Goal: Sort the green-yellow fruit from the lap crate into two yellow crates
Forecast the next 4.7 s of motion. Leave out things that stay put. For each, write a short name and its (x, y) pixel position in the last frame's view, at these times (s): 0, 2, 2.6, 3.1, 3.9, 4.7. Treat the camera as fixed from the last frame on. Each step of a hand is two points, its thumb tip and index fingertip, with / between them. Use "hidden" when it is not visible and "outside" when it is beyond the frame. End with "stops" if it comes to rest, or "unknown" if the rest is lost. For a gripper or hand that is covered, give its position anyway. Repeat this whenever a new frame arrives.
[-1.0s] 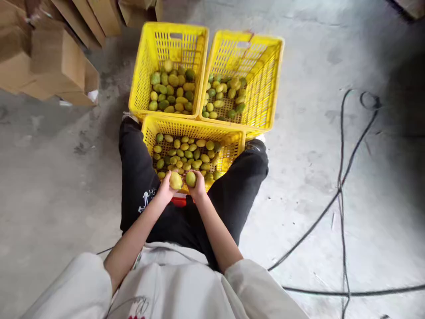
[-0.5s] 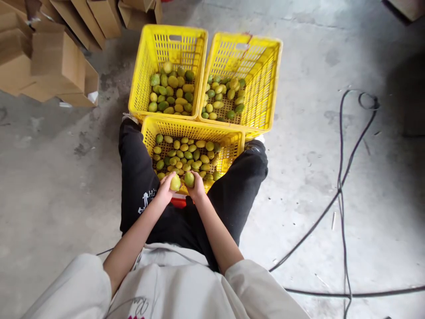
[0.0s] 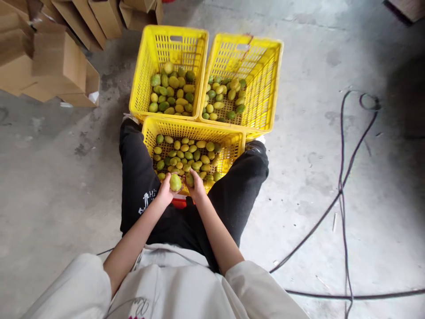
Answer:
bright green oval fruit: hidden hidden hidden (180, 157) (177, 164) (180, 142)
right hand: (190, 169)/(189, 171) (303, 68)/(320, 94) (218, 122)/(215, 116) (192, 154)/(191, 154) (186, 159)/(191, 157) (198, 138)/(193, 136)

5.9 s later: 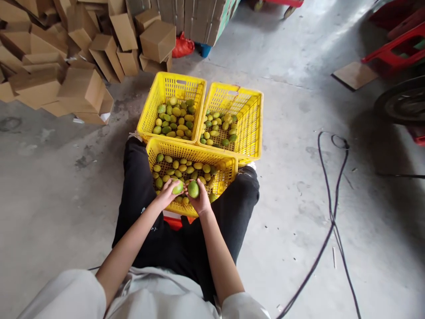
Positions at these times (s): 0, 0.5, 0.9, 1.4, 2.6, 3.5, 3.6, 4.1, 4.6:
dark green oval fruit: (193, 190) (196, 190) (195, 190) (194, 193) (195, 194) (203, 195) (203, 195) (197, 195) (198, 194)
left hand: (182, 180)/(177, 182) (181, 177)/(180, 179) (180, 179)/(175, 178) (180, 182)/(176, 177) (173, 176)/(172, 180) (174, 178)/(177, 183) (174, 178)/(177, 184) (174, 177)/(177, 183) (179, 180)/(177, 183)
right hand: (195, 177)/(191, 181) (200, 178)/(195, 182) (198, 179)/(197, 182) (196, 182)/(195, 184) (197, 184)/(198, 186) (207, 184)/(205, 187) (207, 185)/(205, 187) (199, 184)/(199, 187) (202, 185)/(199, 187)

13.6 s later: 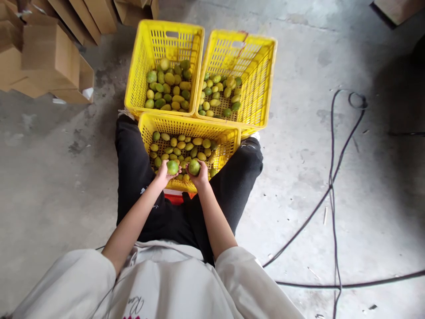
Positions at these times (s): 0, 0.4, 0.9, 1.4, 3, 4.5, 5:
left hand: (168, 160)/(177, 161) (166, 160)/(169, 160) (175, 160)/(176, 163) (169, 162)/(175, 162) (168, 162)/(171, 159) (176, 159)/(174, 161) (178, 161)/(178, 163)

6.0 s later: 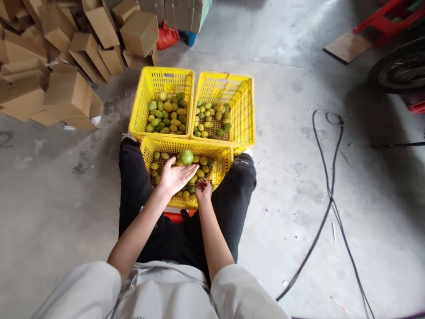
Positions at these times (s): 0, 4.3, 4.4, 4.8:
large yellow fruit: hidden hidden (173, 154) (166, 170)
small pale green fruit: hidden (187, 162) (191, 161) (207, 160)
right hand: (200, 184)/(204, 181) (187, 163)/(190, 160) (189, 162)/(192, 157) (203, 160)/(205, 153)

